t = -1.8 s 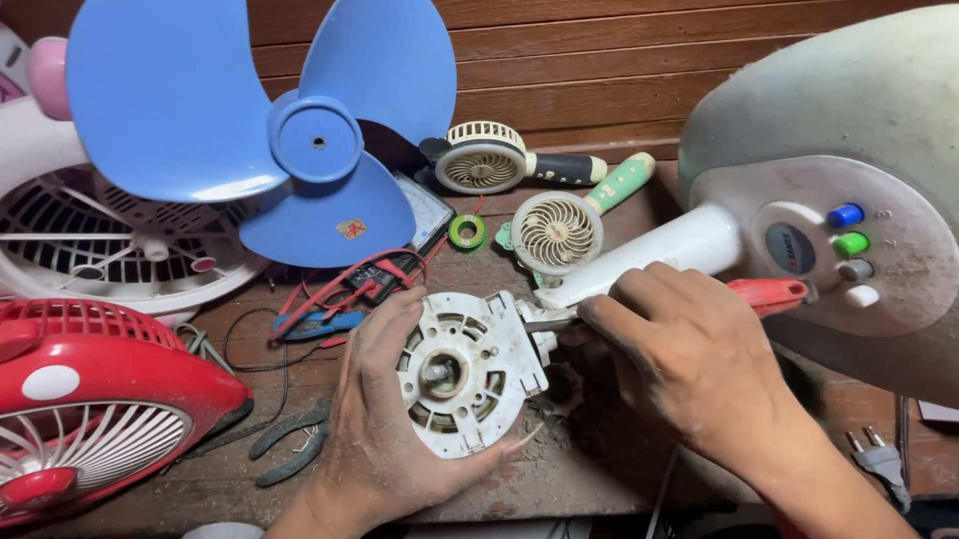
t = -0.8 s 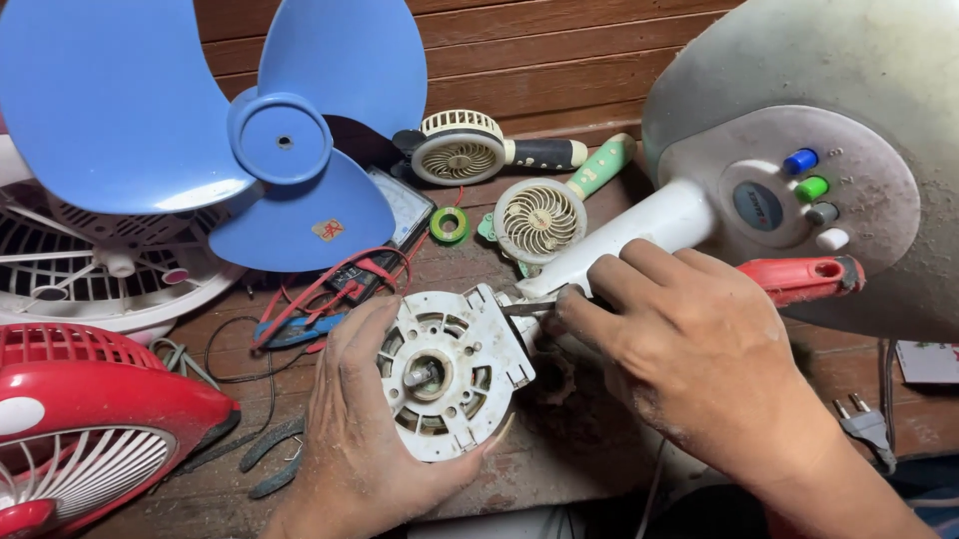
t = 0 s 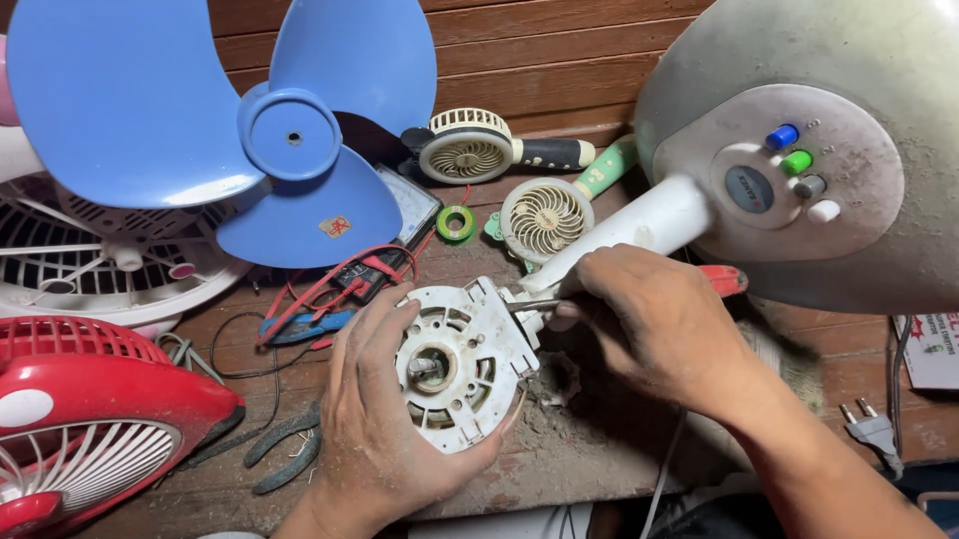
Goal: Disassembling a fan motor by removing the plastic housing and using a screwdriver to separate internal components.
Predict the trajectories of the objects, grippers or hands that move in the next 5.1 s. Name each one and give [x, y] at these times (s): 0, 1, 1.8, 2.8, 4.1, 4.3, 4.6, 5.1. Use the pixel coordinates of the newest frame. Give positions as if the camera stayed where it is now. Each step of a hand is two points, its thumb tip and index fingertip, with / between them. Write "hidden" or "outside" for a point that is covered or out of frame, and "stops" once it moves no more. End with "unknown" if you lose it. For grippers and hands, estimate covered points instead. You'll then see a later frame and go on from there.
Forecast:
white desk fan body with motor housing: [659, 219] [637, 230] [558, 226] [568, 236] [665, 223] [655, 207] [676, 212] [710, 215]
red-handled screwdriver: [701, 283] [809, 285] [648, 238] [582, 119] [482, 167] [502, 129] [521, 115] [528, 102]
left hand: [513, 399]/[412, 306] [388, 331]/[421, 323] [370, 339]/[417, 309] [361, 367]/[401, 311] [525, 442]/[436, 333] [519, 426]/[433, 321] [511, 428]/[432, 313] [497, 410]/[429, 297]
right hand: [569, 309]/[584, 308] [659, 325]/[620, 295] [508, 330]/[496, 318] [472, 249]/[518, 229] [447, 295]/[476, 290] [438, 282]/[487, 263] [436, 288]/[490, 256] [428, 247]/[478, 233]

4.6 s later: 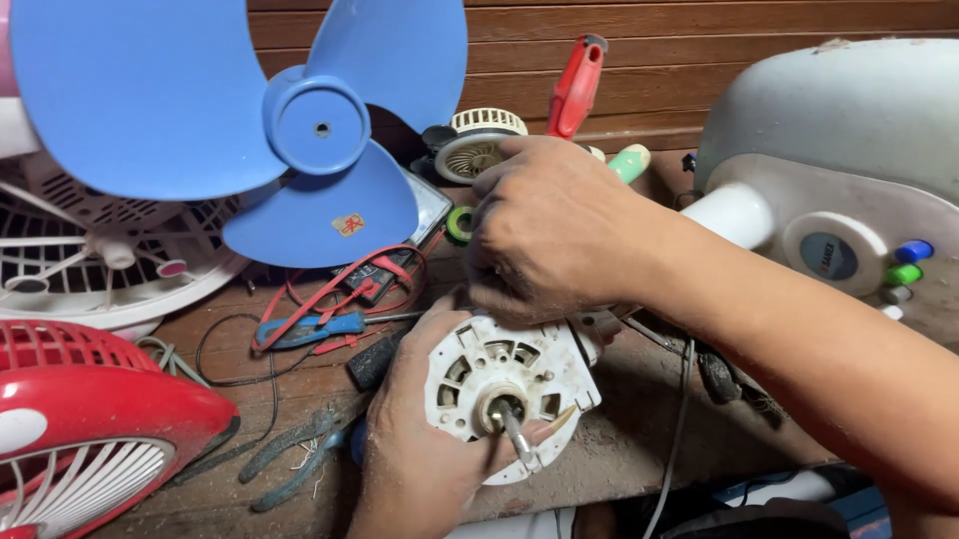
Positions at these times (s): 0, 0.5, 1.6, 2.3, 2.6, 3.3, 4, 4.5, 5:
white desk fan body with motor housing: [725, 222] [736, 224] [749, 226] [737, 229] [740, 220] [733, 208] [725, 206] stops
red-handled screwdriver: [568, 117] [574, 104] [566, 124] [560, 158] [557, 111] [557, 90] [605, 93] [636, 98] [650, 102]
left hand: [550, 433]/[467, 315] [528, 414]/[456, 299] [536, 424]/[468, 298] [526, 422]/[459, 295] [522, 413]/[456, 299] [527, 370]/[457, 271] [584, 456]/[509, 253] [579, 393]/[516, 250] [560, 405]/[512, 259]
right hand: [470, 290]/[525, 258] [467, 248]/[514, 235] [501, 251]/[545, 229] [506, 281]/[540, 266] [506, 262]/[533, 251] [503, 207]/[525, 221] [501, 207]/[532, 220] [543, 166]/[567, 221] [527, 219]/[575, 229]

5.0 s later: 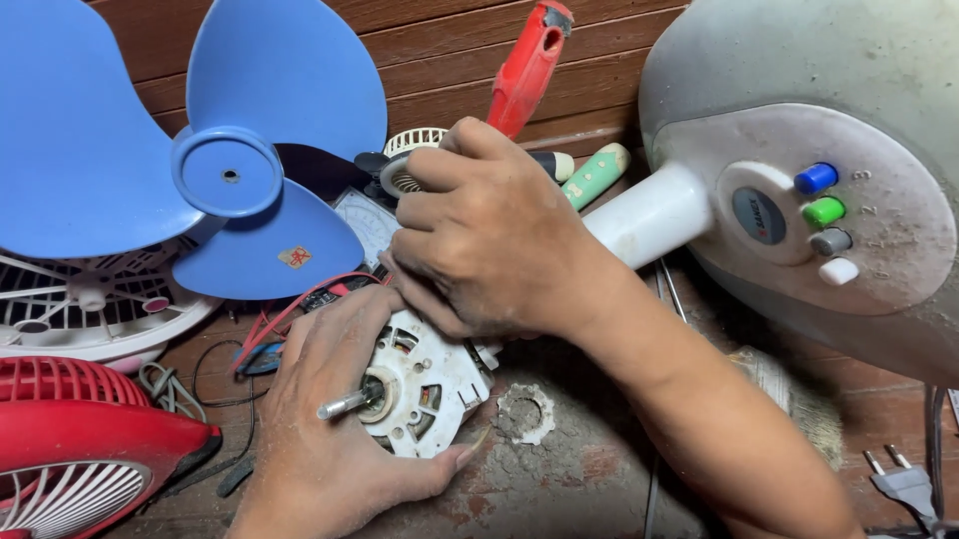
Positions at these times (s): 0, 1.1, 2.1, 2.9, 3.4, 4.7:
white desk fan body with motor housing: [655, 214] [677, 216] [686, 210] [638, 199] [559, 260] [557, 264]
red-handled screwdriver: [509, 114] [560, 139] [659, 152] [608, 231] [499, 327] [529, 316]
left hand: [468, 448]/[395, 293] [468, 452]/[421, 300] [462, 452]/[425, 294] [467, 425]/[361, 304] [457, 478]/[366, 370] [468, 469]/[348, 367]
right hand: [379, 255]/[444, 261] [457, 234]/[458, 270] [489, 207]/[506, 234] [434, 336]/[447, 306] [456, 361]/[436, 341] [440, 372]/[447, 362]

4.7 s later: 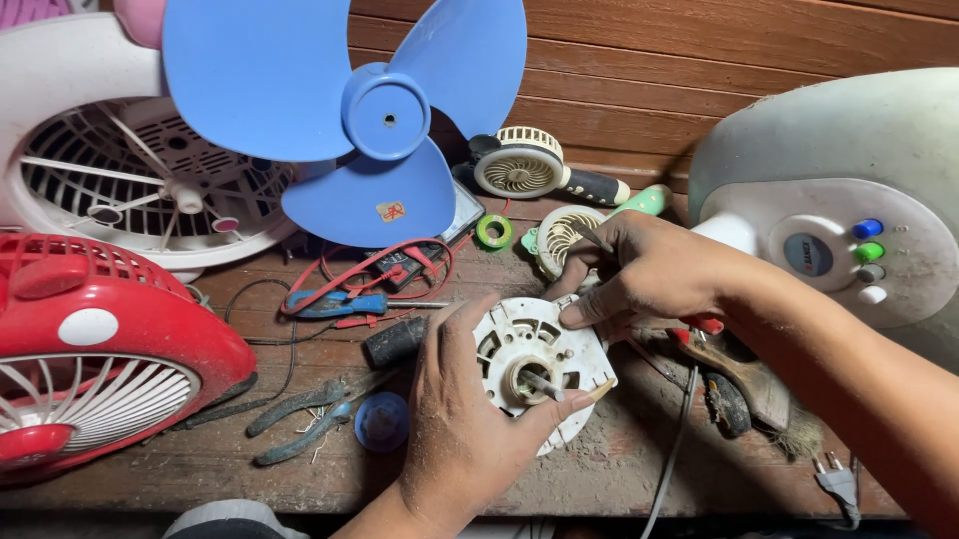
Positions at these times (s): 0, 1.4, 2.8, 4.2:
white desk fan body with motor housing: [722, 240] [701, 244] [718, 265] [719, 262]
red-handled screwdriver: [652, 284] [661, 338] [677, 371] [681, 407]
dusty wooden paintbrush: [745, 382] [745, 382] [745, 382] [765, 363]
left hand: [586, 401]/[490, 301] [493, 265]/[477, 268] [536, 435]/[454, 297] [541, 366]/[466, 257]
right hand: [558, 321]/[556, 316] [587, 324]/[594, 346] [652, 328]/[665, 328] [785, 380]/[764, 369]

